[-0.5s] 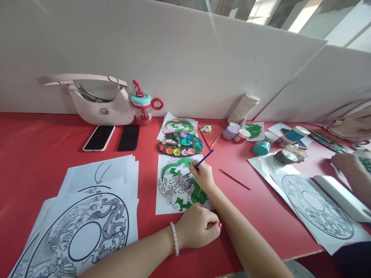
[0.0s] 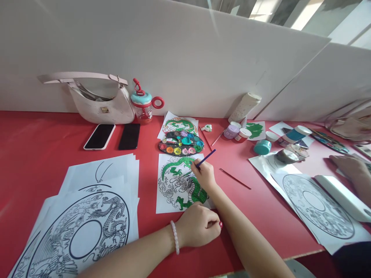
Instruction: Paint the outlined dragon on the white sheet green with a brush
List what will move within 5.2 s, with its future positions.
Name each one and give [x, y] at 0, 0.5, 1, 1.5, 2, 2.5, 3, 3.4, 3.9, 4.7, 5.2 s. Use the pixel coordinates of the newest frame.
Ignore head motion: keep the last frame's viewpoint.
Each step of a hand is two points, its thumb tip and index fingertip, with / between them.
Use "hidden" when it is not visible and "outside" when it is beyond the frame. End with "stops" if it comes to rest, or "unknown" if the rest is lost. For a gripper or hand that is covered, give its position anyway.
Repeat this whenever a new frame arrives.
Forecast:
dark blue paintbrush: [199, 163] [200, 162] [199, 163] [200, 163] [201, 163] [199, 163] [197, 164] [198, 164] [198, 164] [214, 167] [215, 168]
left hand: [224, 229]/[215, 228] [223, 229]/[215, 229] [223, 230]/[214, 229] [223, 230]/[214, 229] [223, 230]/[214, 229] [226, 230]/[215, 230] [226, 229]/[215, 230] [225, 229]/[214, 231] [225, 228]/[213, 232] [218, 226]/[207, 232] [219, 227]/[208, 231]
right hand: [189, 163]/[190, 164] [189, 163]/[190, 163] [189, 163]/[190, 163] [188, 164]/[191, 166] [189, 163]/[194, 171] [188, 163]/[194, 172] [188, 163]/[195, 172] [188, 164]/[195, 172] [188, 164]/[195, 172] [198, 167]/[198, 169] [197, 169]/[197, 171]

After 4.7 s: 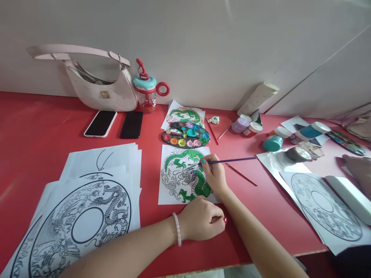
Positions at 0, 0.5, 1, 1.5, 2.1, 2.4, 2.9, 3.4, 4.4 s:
right hand: [203, 160]/[203, 163] [203, 162]/[202, 165] [202, 162]/[202, 164] [201, 163]/[201, 165] [201, 163]/[202, 165] [202, 163]/[202, 164] [200, 165]/[200, 167] [211, 154]/[211, 154] [213, 149]/[207, 147]

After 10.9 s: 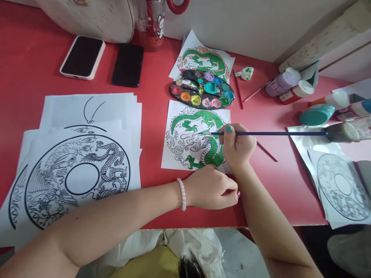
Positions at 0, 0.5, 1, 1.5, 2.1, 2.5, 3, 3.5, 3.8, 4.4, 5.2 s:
dark blue paintbrush: [260, 134] [260, 134] [263, 135] [264, 135] [274, 131] [263, 129] [263, 130] [266, 132] [269, 132] [264, 133] [265, 135]
right hand: [227, 126]/[218, 133] [228, 127]/[218, 133] [228, 127]/[218, 133] [228, 126]/[218, 133] [245, 121]/[231, 130] [235, 122]/[226, 132] [237, 122]/[227, 131] [236, 122]/[226, 132] [239, 122]/[228, 130] [234, 123]/[227, 133] [233, 126]/[226, 134]

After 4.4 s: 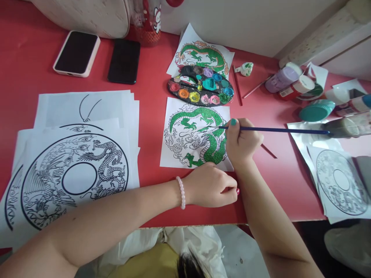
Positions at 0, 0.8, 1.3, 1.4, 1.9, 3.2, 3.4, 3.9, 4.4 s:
dark blue paintbrush: [264, 129] [265, 132] [267, 133] [267, 133] [266, 132] [267, 132] [263, 132] [267, 133] [277, 132]

